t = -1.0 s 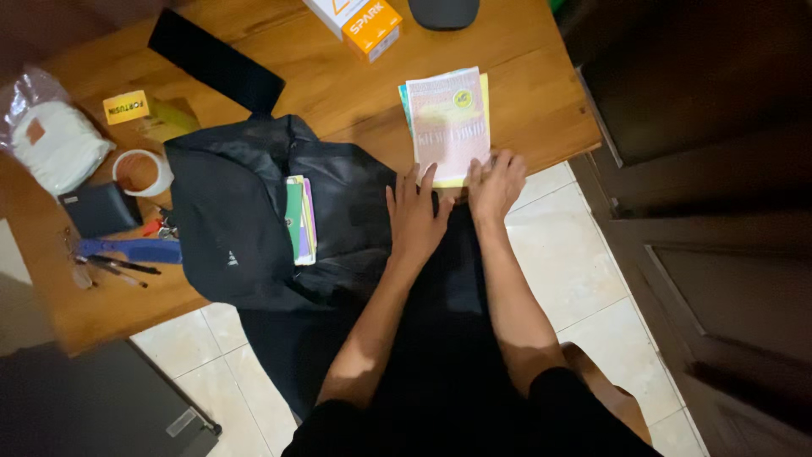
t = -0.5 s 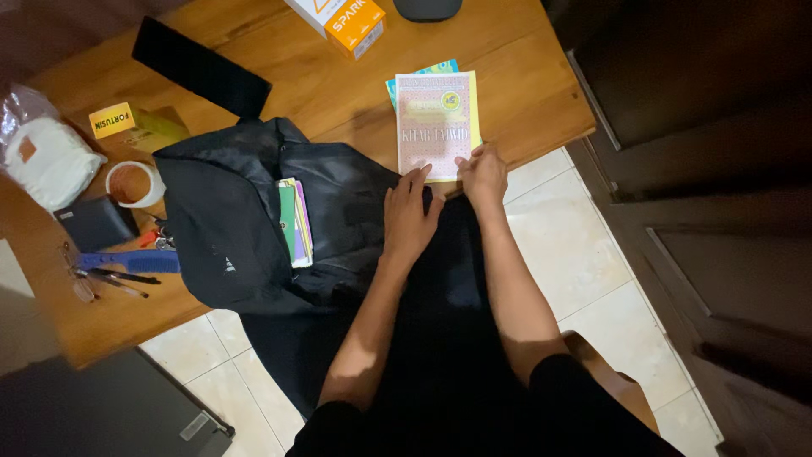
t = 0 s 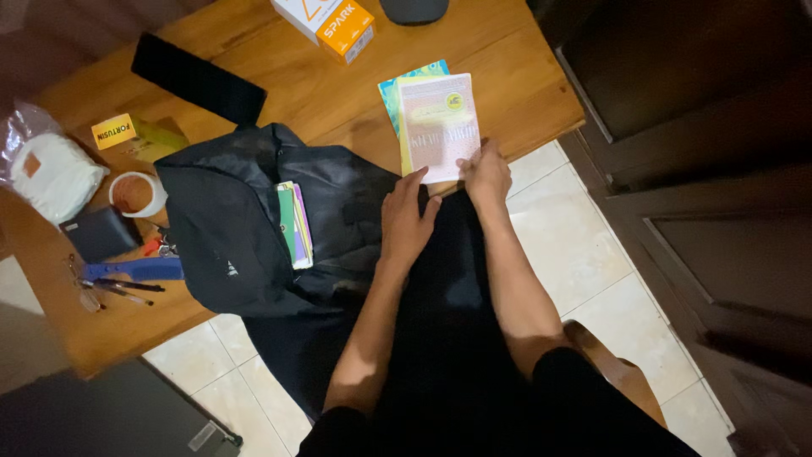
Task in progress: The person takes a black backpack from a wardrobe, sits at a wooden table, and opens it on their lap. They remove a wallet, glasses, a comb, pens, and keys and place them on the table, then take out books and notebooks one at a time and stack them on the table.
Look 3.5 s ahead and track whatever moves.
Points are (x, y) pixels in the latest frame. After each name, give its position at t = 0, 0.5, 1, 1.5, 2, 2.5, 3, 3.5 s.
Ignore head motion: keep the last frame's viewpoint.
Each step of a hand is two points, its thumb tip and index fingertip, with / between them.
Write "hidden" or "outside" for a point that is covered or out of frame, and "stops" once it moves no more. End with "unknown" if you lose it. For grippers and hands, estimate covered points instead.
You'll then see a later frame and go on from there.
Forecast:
pink patterned book: (440, 128) (418, 127) (351, 252) (350, 202) (294, 226) hidden hidden hidden
yellow booklet: (433, 127) (433, 127) (433, 127) (433, 127) (433, 127) (433, 127) (448, 133) (443, 139)
black backpack: (274, 221) (274, 221) (274, 221) (274, 235) (259, 249) (263, 235) stops
left hand: (437, 200)/(423, 169) (403, 187)/(383, 165) (304, 266)/(305, 244) (277, 263)/(243, 250) (205, 276)/(191, 278) (284, 260)/(266, 247) (417, 207)/(418, 188) (413, 199)/(407, 194)
right hand: (462, 159)/(483, 150) (460, 158)/(465, 152) (383, 220)/(377, 194) (387, 195)/(382, 177) (322, 219)/(322, 204) (318, 228)/(315, 208) (461, 175)/(487, 156) (460, 179)/(463, 178)

